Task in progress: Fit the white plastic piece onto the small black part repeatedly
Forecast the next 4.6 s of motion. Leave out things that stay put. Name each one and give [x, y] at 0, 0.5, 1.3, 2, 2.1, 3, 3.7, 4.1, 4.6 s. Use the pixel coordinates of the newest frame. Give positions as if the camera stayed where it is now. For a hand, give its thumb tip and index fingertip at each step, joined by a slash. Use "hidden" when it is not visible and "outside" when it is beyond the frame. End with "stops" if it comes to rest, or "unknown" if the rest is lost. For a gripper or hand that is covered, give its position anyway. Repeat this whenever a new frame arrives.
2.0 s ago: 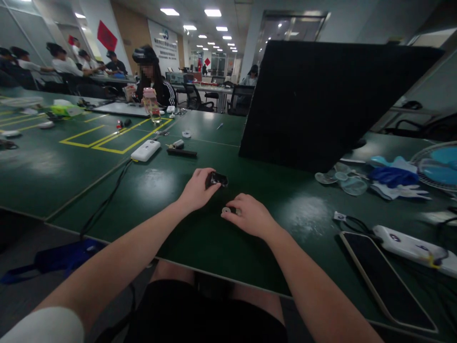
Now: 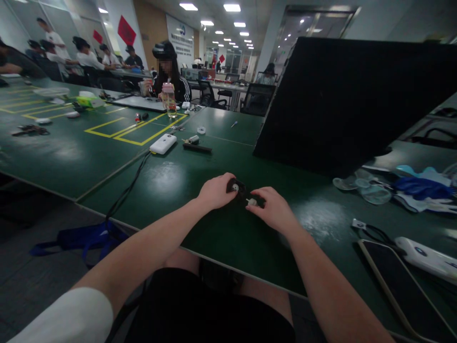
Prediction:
small black padlock-like part: [235, 187] [240, 193] [239, 191] [238, 188] [238, 187] [239, 189] [173, 174] [158, 167] [185, 171]
small silvery-white key-like piece: [252, 202] [258, 195] [256, 193] [252, 189] [250, 190] [252, 194] [174, 183] [170, 177] [178, 173]
left hand: [236, 191]/[236, 178] [242, 199]/[244, 187] [240, 197]/[240, 184] [242, 197]/[241, 184] [242, 195]/[240, 183] [244, 197]/[242, 185] [172, 182]/[181, 169] [162, 174]/[163, 161] unknown
right hand: [249, 206]/[250, 196] [253, 198]/[255, 191] [259, 191]/[258, 189] [257, 191]/[255, 189] [256, 192]/[254, 190] [255, 193]/[252, 193] [251, 195]/[248, 195] [251, 198]/[249, 200] [252, 198]/[249, 204]

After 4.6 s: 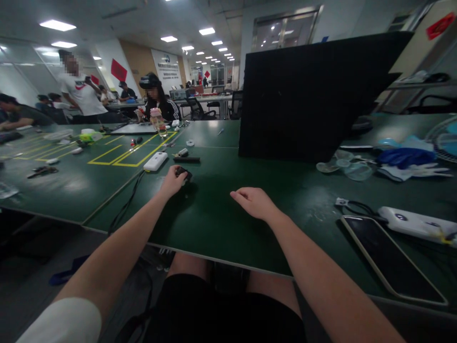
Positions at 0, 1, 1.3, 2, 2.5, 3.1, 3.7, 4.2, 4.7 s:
small black padlock-like part: [174, 182] [222, 180] [191, 167] [214, 180] [232, 189] [217, 176] [212, 173] [226, 188] [227, 189]
small silvery-white key-like piece: [167, 183] [180, 175] hidden hidden hidden [234, 198] [227, 192] [239, 185] [234, 188]
right hand: [231, 193]/[233, 200] [234, 201]/[240, 201] [233, 200]/[239, 201] [232, 201]/[238, 201] [232, 204]/[237, 197] [236, 204]/[234, 201] [239, 202]/[240, 198] [239, 184]/[238, 182] [235, 188]/[237, 183]

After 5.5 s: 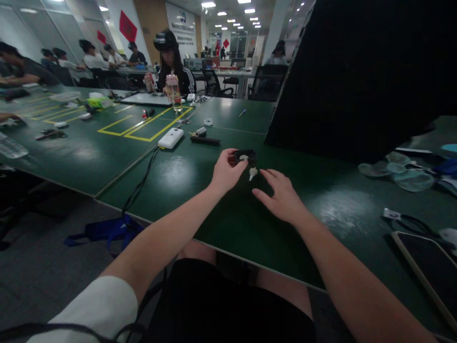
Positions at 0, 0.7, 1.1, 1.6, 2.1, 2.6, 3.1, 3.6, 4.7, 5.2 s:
small black padlock-like part: [244, 157] [240, 154] [234, 153] [248, 164] [254, 180] [254, 181] [256, 184] [255, 181] stops
small silvery-white key-like piece: [253, 173] [253, 173] [266, 180] [281, 188] [274, 184] [268, 183] [268, 186] [268, 182] stops
left hand: [245, 161]/[238, 152] [242, 156]/[235, 151] [237, 154]/[229, 150] [251, 169]/[247, 158] [255, 187]/[258, 173] [257, 188]/[259, 173] [259, 190]/[262, 177] [259, 187]/[261, 174] [262, 186]/[260, 172] [263, 187]/[261, 172]
right hand: [256, 188]/[258, 172] [244, 186]/[256, 161] [235, 181]/[235, 174] [268, 187]/[276, 183] [265, 187]/[264, 178] [266, 186]/[266, 175] [265, 186]/[264, 184] [264, 186]/[263, 177] [266, 183]/[267, 174] [266, 183]/[267, 180]

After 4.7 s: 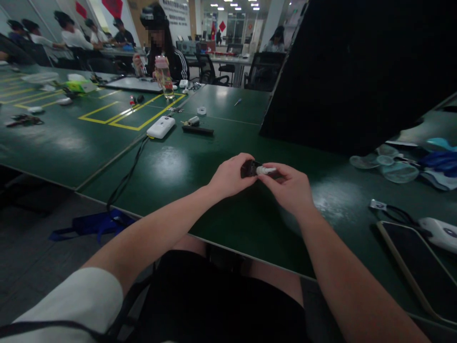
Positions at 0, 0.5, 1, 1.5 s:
right hand: [261, 174]/[262, 165] [261, 174]/[262, 171] [265, 171]/[263, 167] [267, 169]/[270, 176]

